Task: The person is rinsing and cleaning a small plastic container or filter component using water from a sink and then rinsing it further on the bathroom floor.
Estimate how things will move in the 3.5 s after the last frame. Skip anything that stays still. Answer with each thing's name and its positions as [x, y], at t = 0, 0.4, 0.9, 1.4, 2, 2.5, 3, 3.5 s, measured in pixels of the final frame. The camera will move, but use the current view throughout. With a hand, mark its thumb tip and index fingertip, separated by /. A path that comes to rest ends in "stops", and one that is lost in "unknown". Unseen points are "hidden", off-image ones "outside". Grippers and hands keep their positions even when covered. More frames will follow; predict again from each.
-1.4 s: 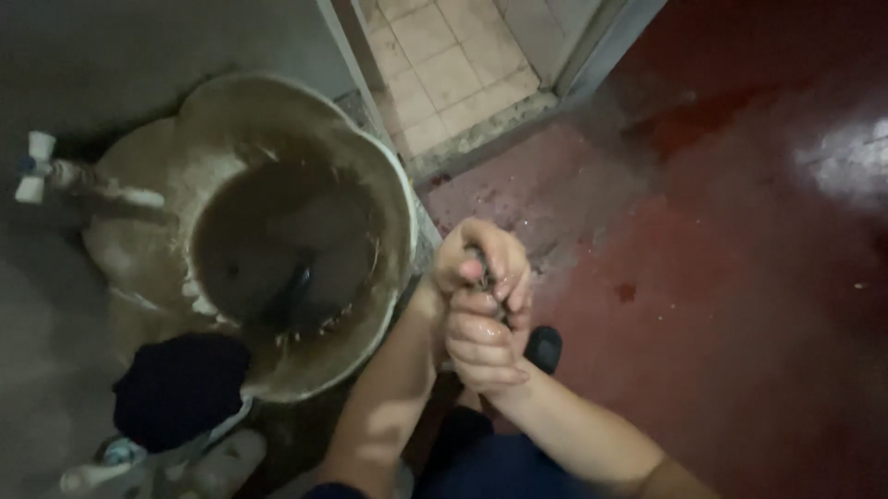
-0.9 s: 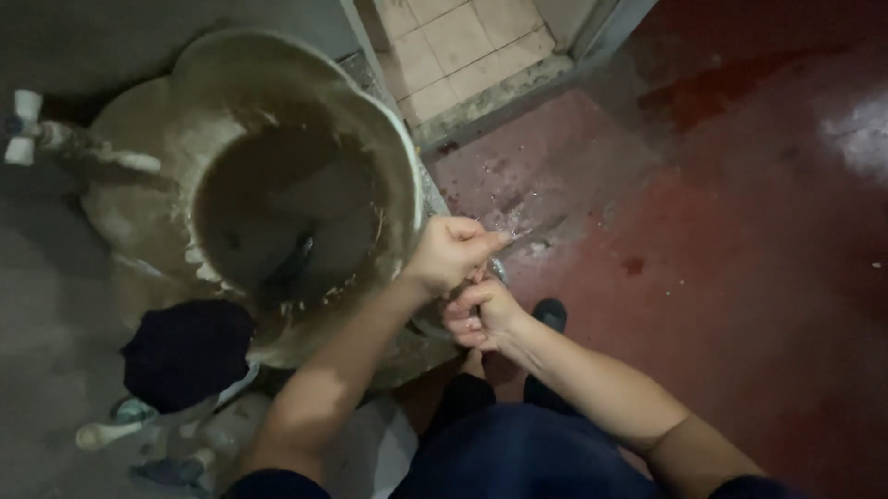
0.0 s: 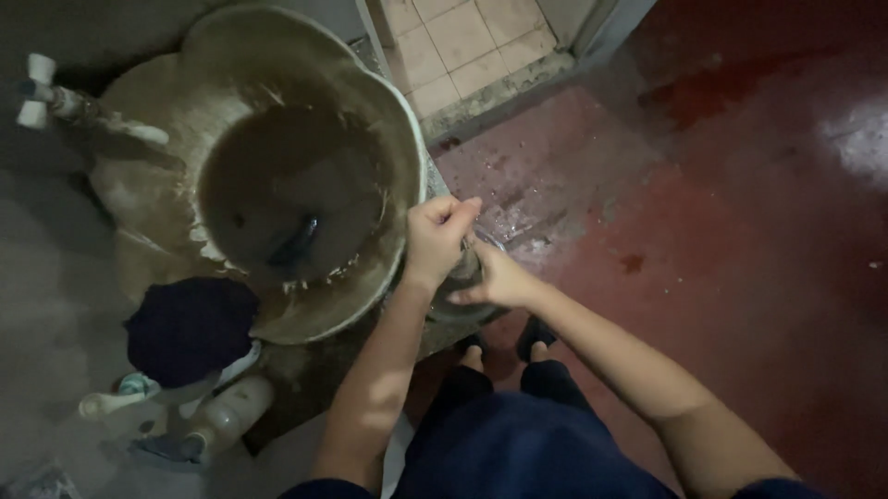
gray rag: [468, 256] [455, 243] [466, 224] [527, 146] [548, 92] [534, 74] outside outside
clear round plastic container: [462, 279] [462, 279] [467, 255] [550, 157] [569, 83] [511, 39] outside outside
left hand: [474, 202]/[468, 229] [452, 184]/[452, 212] [452, 162]/[460, 188] [495, 114]/[486, 109] [526, 79]/[529, 76] [518, 66]/[505, 68] outside outside
right hand: [455, 300]/[452, 247] [480, 332]/[467, 297] [495, 313]/[487, 300] [552, 225]/[555, 213] [555, 130]/[556, 123] [510, 95]/[512, 91] [501, 41]/[502, 33] [522, 53]/[520, 39]

